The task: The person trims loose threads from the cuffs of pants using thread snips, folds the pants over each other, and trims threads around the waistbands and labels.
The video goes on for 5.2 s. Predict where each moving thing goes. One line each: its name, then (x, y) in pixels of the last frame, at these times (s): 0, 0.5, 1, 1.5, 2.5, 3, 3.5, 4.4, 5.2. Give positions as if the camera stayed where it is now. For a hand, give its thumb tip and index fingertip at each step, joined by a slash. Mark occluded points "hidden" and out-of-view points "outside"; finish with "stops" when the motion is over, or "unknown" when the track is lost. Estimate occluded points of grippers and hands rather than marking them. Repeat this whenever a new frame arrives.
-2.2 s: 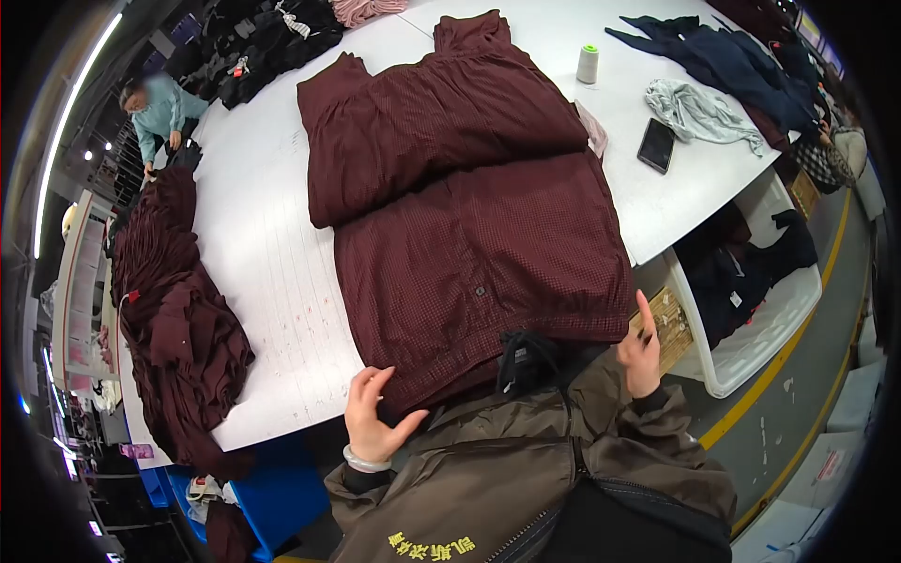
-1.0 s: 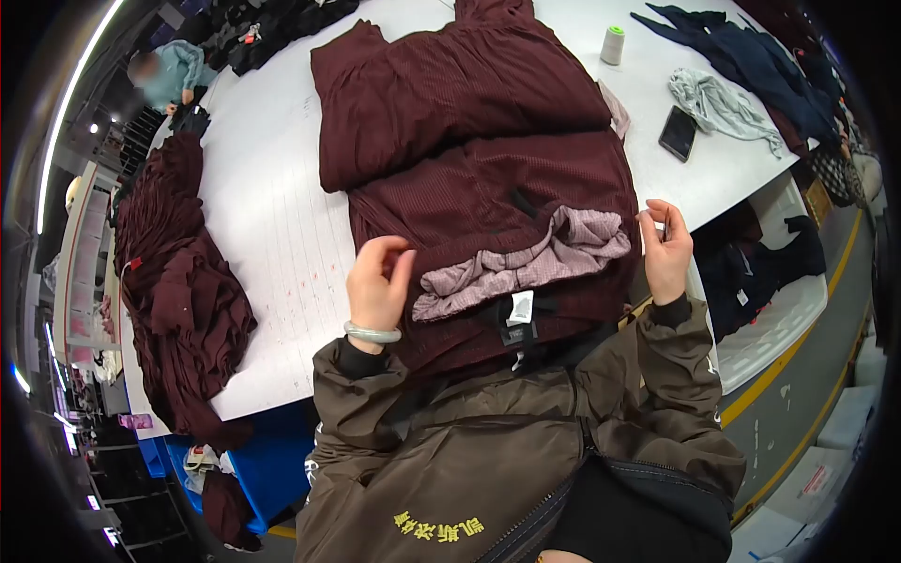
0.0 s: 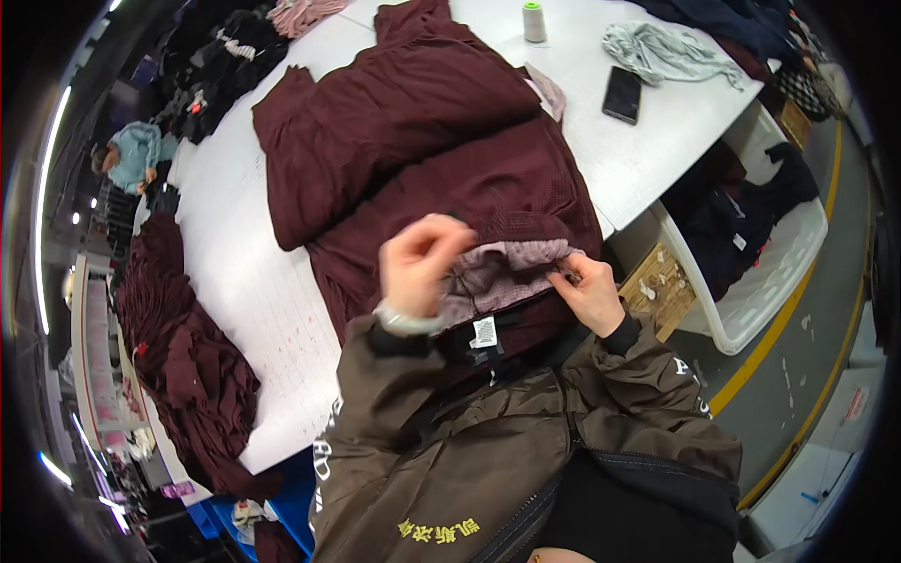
maroon checked pants: (472, 232) (467, 249) (447, 253) (443, 255) (422, 252) (438, 248) (441, 251) (450, 265) (446, 256)
metal thread snips: (573, 276) (568, 275) (567, 277) (582, 203) (440, 285) (451, 298) (534, 293) (607, 265) (593, 284)
left hand: (464, 245)/(464, 238) outside outside (393, 298)/(380, 286) (328, 312)/(328, 307) (369, 257)/(365, 255) (455, 310)/(453, 311) (366, 395)/(350, 377) (386, 333)/(367, 306)
right hand: (557, 279)/(554, 260) (555, 278)/(553, 259) (551, 278)/(549, 257) (558, 221)/(559, 201) (434, 295)/(433, 293) (435, 301)/(437, 300) (513, 286)/(510, 282) (587, 275)/(588, 272) (566, 278)/(566, 263)

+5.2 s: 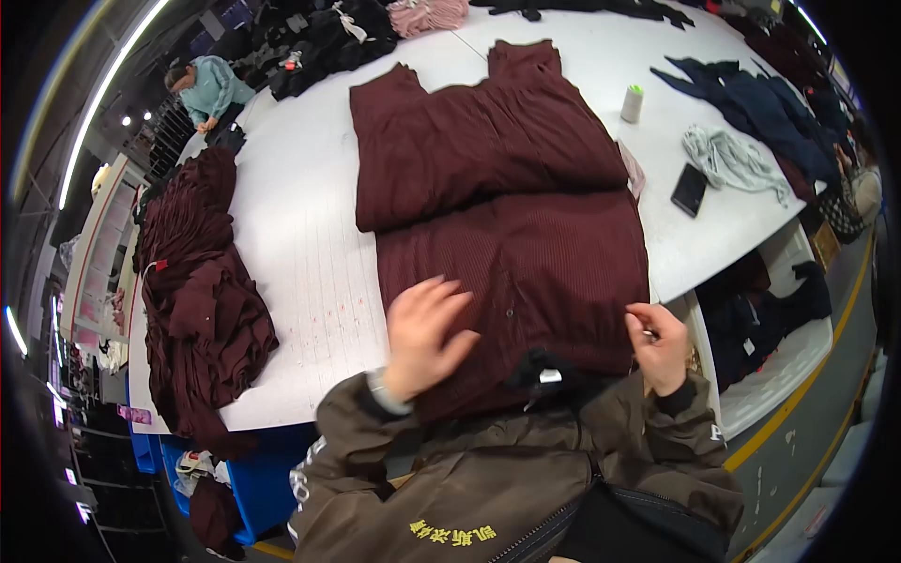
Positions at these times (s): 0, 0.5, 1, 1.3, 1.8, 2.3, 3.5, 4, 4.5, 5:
maroon checked pants: (486, 145) (485, 149) (491, 143) (507, 269) (512, 286) (511, 290) (498, 250) (474, 251) (492, 245) (529, 236)
metal thread snips: (649, 334) (572, 311) (573, 309) (662, 300) (637, 356) (653, 347) (521, 221) (555, 203) (587, 187) (638, 211)
left hand: (474, 328)/(468, 298) (371, 151)/(356, 152) (380, 175)/(378, 176) (377, 321)/(378, 314) (444, 378)/(444, 351) (398, 387)/(404, 372) (413, 226)/(441, 222) (371, 224)/(392, 218) (539, 287)/(539, 277) (561, 197)/(560, 203)
right hand: (629, 324)/(633, 311) (570, 303)/(570, 292) (572, 304)/(572, 295) (639, 305)/(628, 304) (616, 352)/(624, 325) (639, 343)/(635, 329) (512, 229)/(512, 208) (470, 235)/(471, 235) (566, 194)/(555, 195) (618, 212)/(608, 210)

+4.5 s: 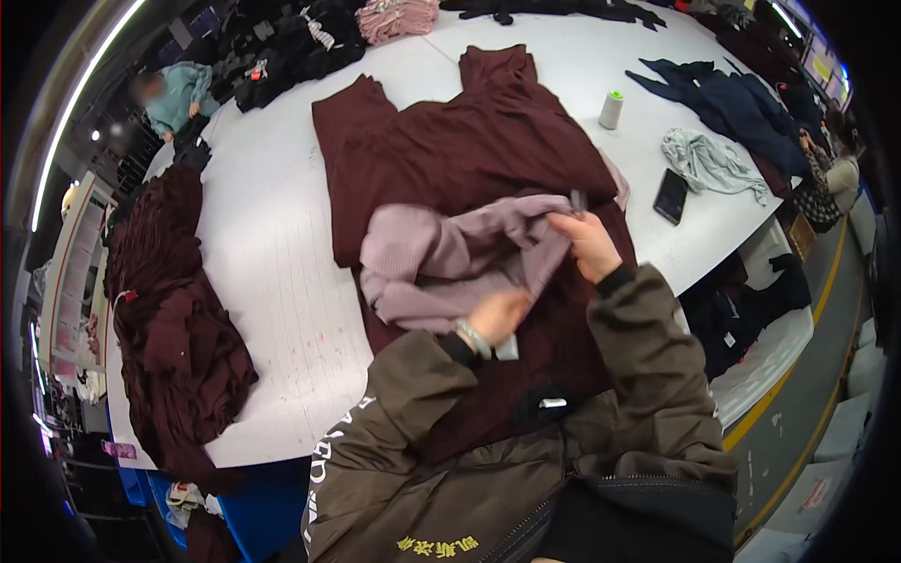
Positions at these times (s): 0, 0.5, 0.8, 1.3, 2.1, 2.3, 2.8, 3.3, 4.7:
maroon checked pants: (472, 260) (526, 247) (526, 250) (527, 256) (510, 271) (511, 279) (511, 284) (513, 297) (501, 306)
metal thread snips: (577, 205) (631, 229) (641, 229) (586, 280) (540, 324) (571, 276) (570, 311) hidden (551, 290)
left hand: (528, 308)/(528, 298) (549, 215)/(547, 221) (422, 173)/(442, 185) (514, 306)/(521, 260) (485, 324)/(486, 332) (489, 304)/(491, 318) (493, 322)/(495, 333) (463, 333)/(455, 312) (495, 401)/(501, 389)
right hand: (556, 214)/(544, 215) (610, 232)/(600, 229) (627, 231)/(618, 233) (579, 283)/(575, 271) (533, 306)/(525, 278) (549, 300)/(541, 289) (547, 335)/(549, 346) (564, 292)/(573, 279) (552, 294)/(548, 274)

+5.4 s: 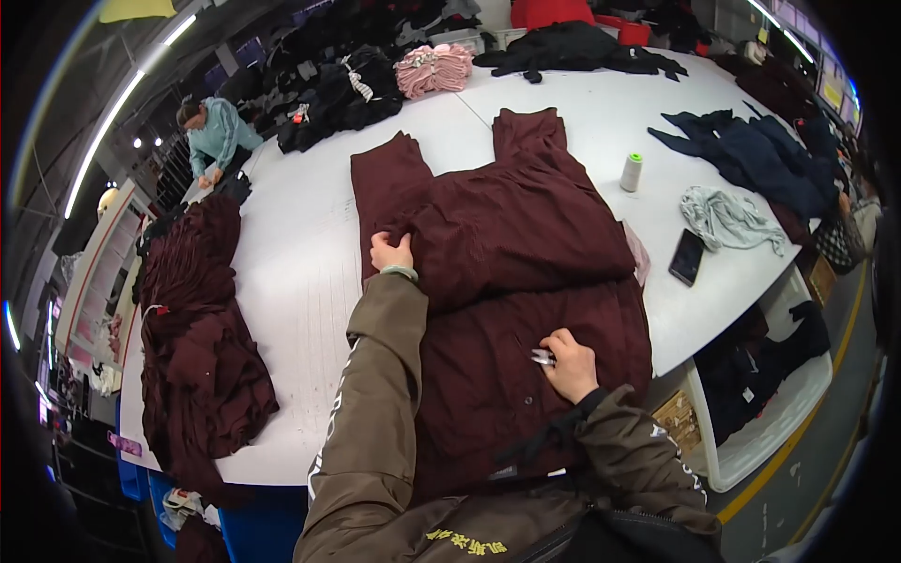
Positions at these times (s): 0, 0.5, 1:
maroon checked pants: (507, 232) (516, 389) (515, 363)
metal thread snips: (543, 358) (591, 363) (636, 367)
left hand: (401, 237)/(388, 236) (410, 469)/(414, 458) (398, 393)/(393, 387)
right hand: (549, 358)/(545, 343) (624, 419)/(645, 378) (630, 376)/(634, 365)

